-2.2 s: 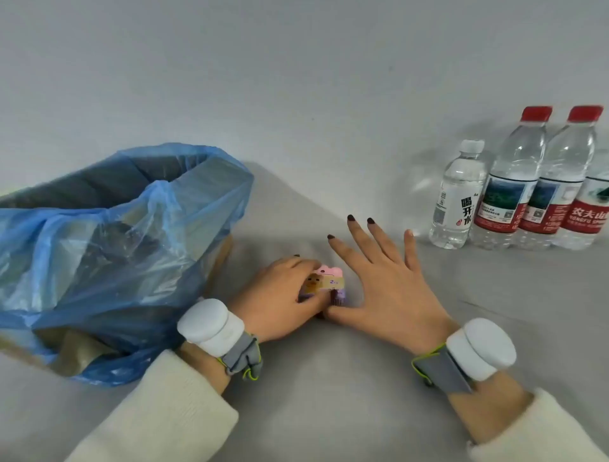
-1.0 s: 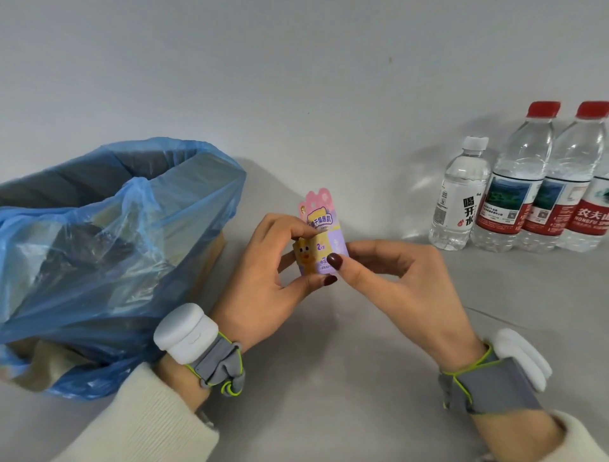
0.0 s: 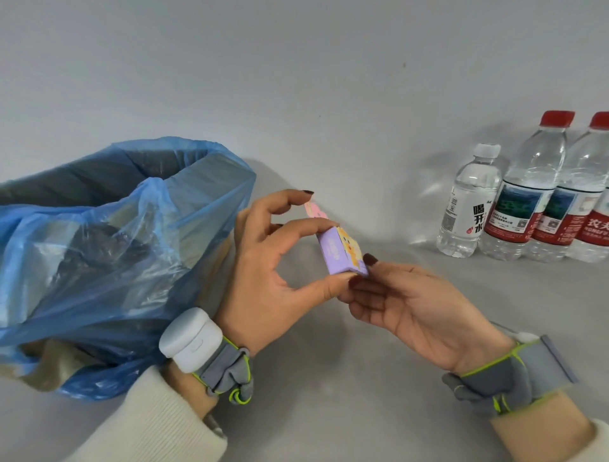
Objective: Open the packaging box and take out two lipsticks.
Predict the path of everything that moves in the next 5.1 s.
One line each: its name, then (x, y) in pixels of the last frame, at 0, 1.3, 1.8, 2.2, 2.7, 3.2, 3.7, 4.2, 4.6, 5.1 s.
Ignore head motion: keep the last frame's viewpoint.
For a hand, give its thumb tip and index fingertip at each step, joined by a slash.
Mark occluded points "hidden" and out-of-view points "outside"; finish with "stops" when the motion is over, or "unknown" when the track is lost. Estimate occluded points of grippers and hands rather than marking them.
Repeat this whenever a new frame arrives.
purple and pink cartoon packaging box: (341, 250) (338, 285) (335, 281) (324, 280) stops
left hand: (353, 269)/(336, 226) (323, 274)/(319, 234) (355, 297)/(346, 255) (329, 295)/(335, 242) (327, 299)/(336, 242) (336, 301)/(343, 238) (331, 307)/(339, 244) (348, 287)/(340, 243) (342, 284)/(344, 243) (341, 283)/(336, 246)
right hand: (369, 263)/(347, 277) (343, 275)/(336, 241) (344, 266)/(338, 250) (341, 268)/(337, 257) (347, 274)/(341, 261) (349, 264)/(343, 255) (350, 271)/(342, 257) (345, 268)/(343, 256) (348, 272)/(340, 261) (347, 271)/(340, 262)

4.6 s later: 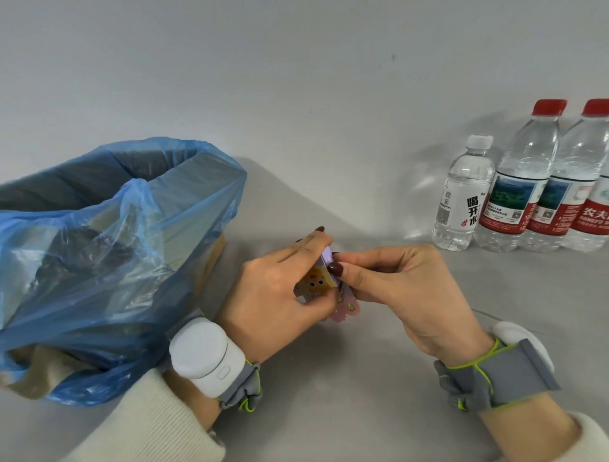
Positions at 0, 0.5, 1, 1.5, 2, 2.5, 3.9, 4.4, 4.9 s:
purple and pink cartoon packaging box: (319, 280) (322, 277) (327, 276) (327, 272) (320, 267) (309, 263) (333, 259) (341, 261) (349, 264)
left hand: (334, 281)/(335, 239) (333, 280)/(328, 243) (338, 278)/(325, 245) (336, 277)/(333, 244) (345, 268)/(336, 239) (336, 267)/(327, 234) (341, 276)/(323, 229) (337, 272)/(342, 236) (345, 276)/(356, 231)
right hand: (339, 269)/(332, 258) (337, 268)/(331, 259) (333, 266)/(321, 255) (354, 251)/(328, 248) (354, 240)/(349, 221) (359, 271)/(340, 262) (357, 270)/(346, 245) (355, 266)/(342, 268) (349, 256)/(336, 269)

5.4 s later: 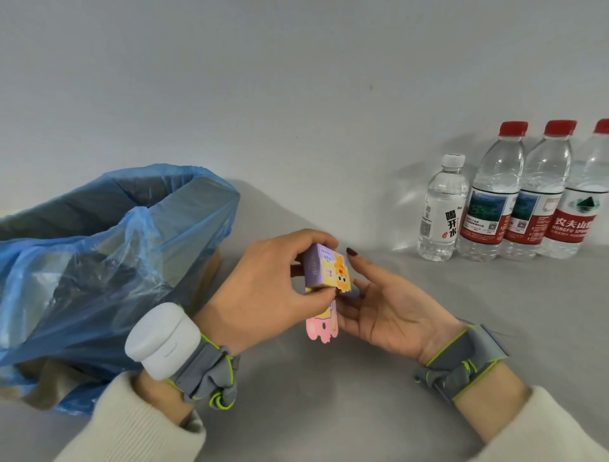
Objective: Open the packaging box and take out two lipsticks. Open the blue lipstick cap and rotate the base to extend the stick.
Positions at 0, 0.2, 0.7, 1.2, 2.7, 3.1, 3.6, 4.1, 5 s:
purple and pink cartoon packaging box: (325, 272) (333, 270) (335, 265) (261, 270) (202, 301) stops
blue lipstick tube: (351, 291) (355, 293) (362, 296) (351, 289) (319, 287) (310, 280) (321, 276) (300, 253) (316, 265)
blue lipstick cap: hidden hidden hidden hidden (340, 279) (328, 266) (340, 262) (392, 241) (365, 311)
left hand: (332, 284)/(340, 240) (342, 285)/(352, 245) (327, 262)/(329, 241) (259, 287)/(257, 253) (335, 307)/(320, 266) (324, 284)/(325, 267) (329, 277)/(329, 279) (301, 255)/(305, 250) (325, 277)/(322, 264)
right hand: (341, 255)/(321, 273) (334, 265)/(311, 290) (342, 267)/(335, 269) (350, 265)/(344, 277) (322, 287)/(324, 276) (332, 271)/(326, 259) (349, 262)/(339, 253) (393, 246)/(390, 233) (354, 317)/(348, 276)

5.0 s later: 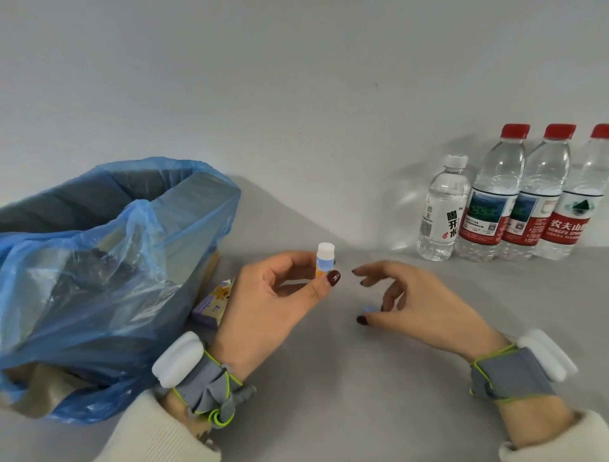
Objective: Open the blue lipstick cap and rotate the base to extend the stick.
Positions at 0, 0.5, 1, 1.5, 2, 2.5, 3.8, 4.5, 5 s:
blue lipstick tube: (324, 264) (329, 266) (330, 267) (331, 268) (337, 271) (329, 267) (337, 269) (330, 268) (330, 267)
left hand: (336, 277)/(330, 263) (338, 276)/(339, 267) (334, 279)/(343, 276) (337, 278)/(349, 275) (338, 279)/(352, 283) (330, 268)/(349, 277) (330, 274)/(353, 279) (328, 273)/(348, 271) (328, 271)/(345, 283)
right hand: (359, 316)/(353, 275) (317, 313)/(317, 294) (333, 300)/(316, 298) (343, 295)/(307, 302) (335, 304)/(313, 301) (341, 285)/(308, 297) (331, 308)/(312, 295) (334, 307)/(312, 298) (331, 295)/(317, 300)

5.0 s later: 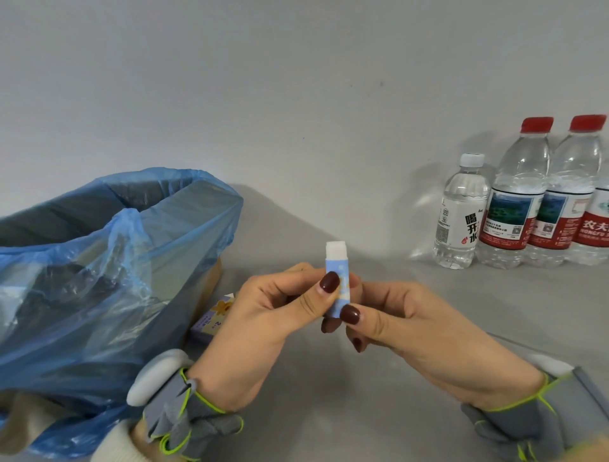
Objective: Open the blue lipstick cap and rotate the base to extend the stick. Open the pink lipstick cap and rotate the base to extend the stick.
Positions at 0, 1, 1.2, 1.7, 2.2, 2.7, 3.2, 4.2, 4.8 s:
blue lipstick tube: hidden hidden hidden hidden hidden hidden (358, 289) (351, 323) (356, 326)
left hand: (334, 284)/(354, 296) (326, 277)/(357, 295) (325, 278)/(359, 296) (327, 278)/(353, 296) (330, 273)/(362, 290) (335, 284)/(360, 274) (326, 283)/(327, 261) (282, 288)/(279, 282) (286, 298)/(266, 317)
right hand: (339, 311)/(323, 317) (347, 310)/(316, 311) (345, 309)/(315, 311) (340, 334)/(316, 311) (345, 311)/(315, 310) (359, 298)/(353, 278) (354, 286)/(347, 266) (352, 321)/(346, 308) (357, 315)/(357, 270)

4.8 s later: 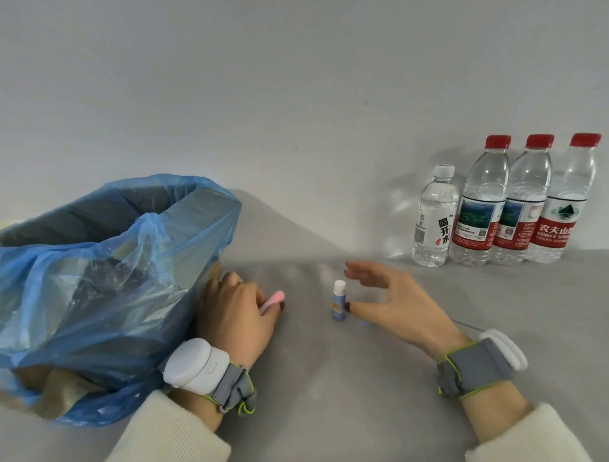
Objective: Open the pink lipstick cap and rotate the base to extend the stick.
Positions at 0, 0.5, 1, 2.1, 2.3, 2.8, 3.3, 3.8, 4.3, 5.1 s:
pink lipstick tube: (267, 305) (321, 291) (328, 292) (318, 278) (319, 278) (319, 275) (319, 274) (319, 273) (322, 278) (318, 274)
pink lipstick cap: (279, 296) (342, 276) (365, 249) (363, 334) (362, 337) (362, 342) (362, 342) (362, 342) hidden hidden
left hand: (281, 292)/(263, 308) (339, 299)/(332, 281) (340, 291)/(339, 293) (323, 273)/(328, 269) (323, 271)/(328, 272) (323, 274)/(327, 276) (318, 273)/(332, 273) (317, 269)/(333, 276) (322, 269)/(338, 270) (314, 258)/(335, 261)
right hand: (343, 305)/(344, 267) (335, 290)/(325, 266) (371, 257)/(364, 249) (354, 345)/(357, 334) (353, 346)/(354, 335) (315, 316)/(327, 299) (314, 299)/(313, 300) (314, 301)/(309, 303) (321, 297)/(303, 309) (328, 291)/(297, 304)

